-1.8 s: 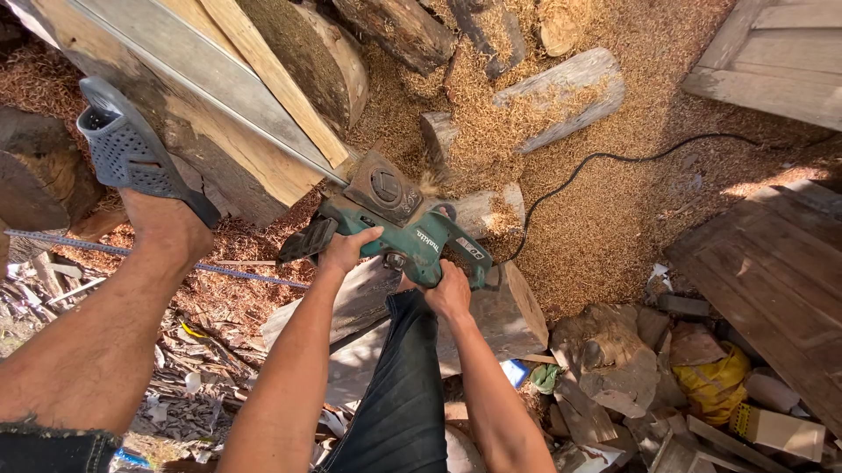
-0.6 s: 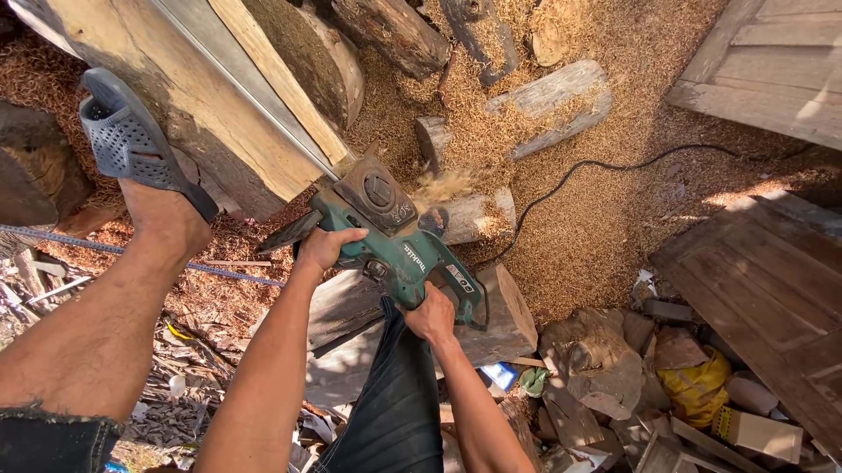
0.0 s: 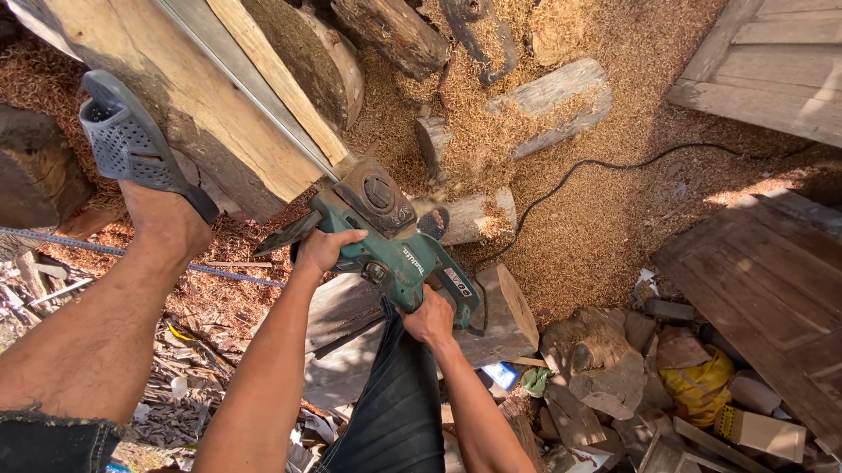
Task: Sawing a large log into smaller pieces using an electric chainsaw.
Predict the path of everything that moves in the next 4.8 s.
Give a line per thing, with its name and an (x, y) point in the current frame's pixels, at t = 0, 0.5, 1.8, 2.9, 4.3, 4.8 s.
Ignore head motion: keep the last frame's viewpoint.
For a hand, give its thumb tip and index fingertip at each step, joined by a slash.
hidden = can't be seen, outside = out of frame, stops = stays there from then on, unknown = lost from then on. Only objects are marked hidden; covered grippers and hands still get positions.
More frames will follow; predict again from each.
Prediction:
teal electric chainsaw: (382, 231) (393, 221) (388, 222) (387, 222) (388, 219) (392, 214)
left hand: (362, 234)/(356, 239) (382, 224)/(371, 232) (372, 225)/(365, 233) (370, 226)/(362, 231) (371, 225)/(360, 230) (382, 223)/(369, 223)
right hand: (398, 307)/(416, 291) (424, 282)/(431, 271) (414, 290)/(423, 279) (410, 293)/(422, 282) (410, 289)/(419, 276) (405, 284)/(420, 268)

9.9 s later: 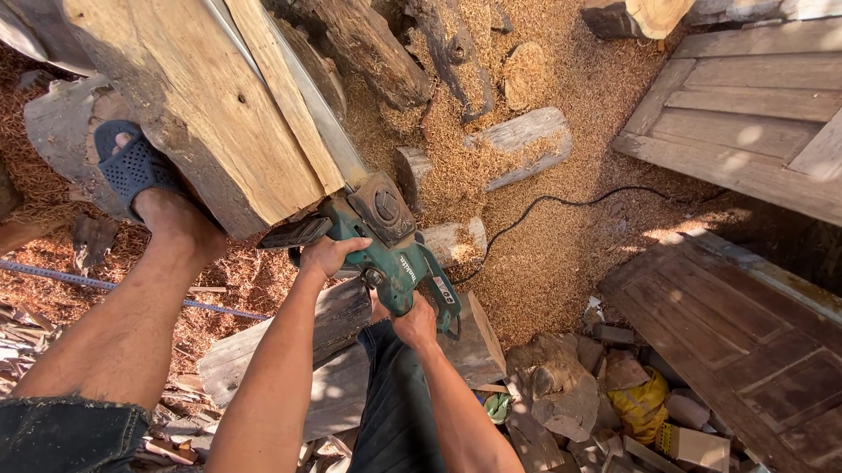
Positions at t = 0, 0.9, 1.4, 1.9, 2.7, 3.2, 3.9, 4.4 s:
teal electric chainsaw: (382, 236) (388, 240) (384, 239) (388, 233) (406, 205) (418, 183) (419, 169) (419, 159)
left hand: (368, 244)/(359, 244) (371, 245)/(361, 245) (366, 247)/(358, 248) (365, 242)/(359, 241) (393, 220)/(386, 218) (408, 200)/(402, 199) (415, 187)/(412, 186) (413, 178)/(410, 178)
right hand: (390, 308)/(403, 297) (395, 317)/(410, 305) (395, 316)/(417, 299) (401, 307)/(421, 298) (435, 272)/(448, 264) (454, 247)/(463, 240) (462, 232)/(469, 223) (459, 224)/(472, 218)

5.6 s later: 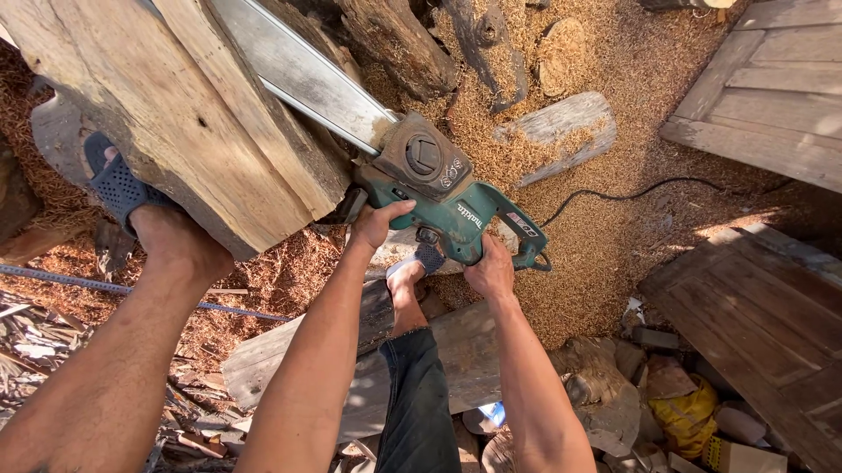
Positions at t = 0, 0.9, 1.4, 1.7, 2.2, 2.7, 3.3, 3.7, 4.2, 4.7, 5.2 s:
teal electric chainsaw: (421, 184) (472, 317) (415, 303) (369, 292) (314, 299) (312, 338) (293, 285) (305, 277) (310, 285) (308, 290) (314, 314)
left hand: (411, 205)/(405, 197) (455, 326)/(440, 301) (391, 324)/(383, 314) (330, 331)/(334, 320) (276, 302)/(291, 301) (292, 305)/(293, 310) (272, 235)/(272, 245) (282, 237)/(287, 246) (287, 245)/(284, 252) (288, 252)/(292, 254) (298, 280)/(299, 284)
right hand: (461, 257)/(475, 244) (450, 400)/(478, 380) (420, 411)/(447, 370) (377, 395)/(410, 358) (286, 412)/(336, 406) (252, 442)/(305, 443) (239, 402)/(291, 397) (248, 391)/(300, 387) (248, 395)/(296, 393) (246, 401)/(298, 396) (254, 419)/(307, 413)

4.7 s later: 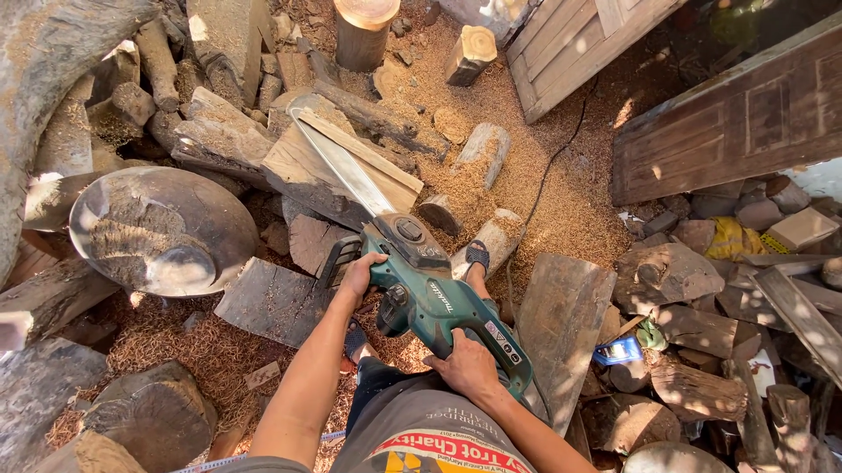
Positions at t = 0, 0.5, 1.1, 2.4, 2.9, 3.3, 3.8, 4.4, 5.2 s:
teal electric chainsaw: (408, 263) (422, 279) (407, 261) (292, 380) (291, 386) (283, 339) (274, 341) (266, 332) (266, 332)
large pale hewn log: (335, 168) (335, 168) (335, 168) (335, 168) (335, 168) (335, 168) (335, 168) (300, 164) (290, 198)
brown cracked wood wedge: (311, 243) (311, 243) (311, 243) (311, 243) (311, 243) (311, 243) (311, 243) (304, 254) (238, 472)
left hand: (382, 254)/(384, 266) (398, 268)/(400, 281) (377, 246)/(378, 260) (258, 384)/(272, 402) (267, 382)/(275, 401) (268, 336)/(265, 358) (268, 351)/(254, 368) (284, 290)/(291, 292) outside
right hand: (424, 361)/(454, 343) (438, 378)/(469, 359) (421, 352)/(449, 337) (379, 396)/(379, 365) (465, 389)/(475, 372) (486, 363)/(498, 350) (427, 239)/(435, 228) (318, 217)/(341, 174) (342, 205)/(346, 176)

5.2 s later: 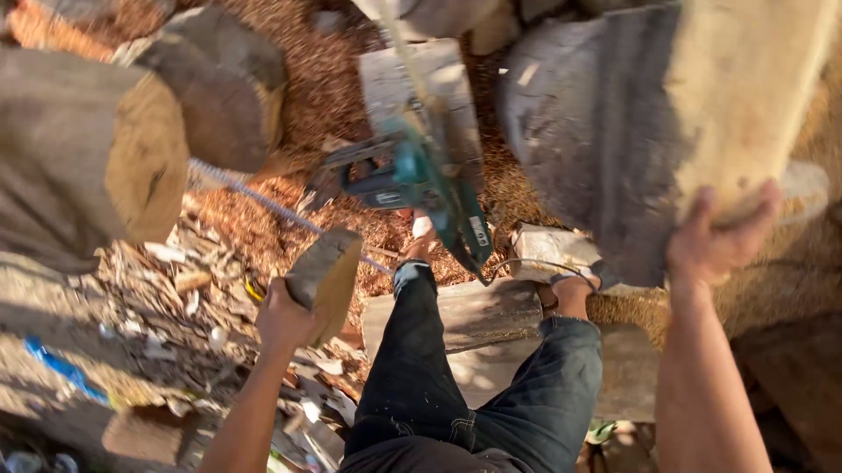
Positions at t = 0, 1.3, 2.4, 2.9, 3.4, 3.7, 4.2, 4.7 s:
large pale hewn log: (704, 125) (742, 177) (757, 180) (672, 221) (685, 202) (658, 193) (642, 194) (690, 188)
brown cracked wood wedge: (324, 280) (420, 198) stops
left hand: (325, 306)/(287, 289) (503, 185)/(499, 178) (667, 177)/(654, 171) (621, 226)/(616, 224) (705, 260)/(638, 226) (610, 222)/(596, 224) (596, 229)/(586, 233) (562, 221)/(519, 208)
right hand: (709, 198)/(774, 184) (732, 233)/(804, 229) outside (783, 171)/(715, 203) (789, 163)/(739, 173) (773, 166)/(723, 179) (751, 203)/(719, 201) (796, 252)/(785, 236)

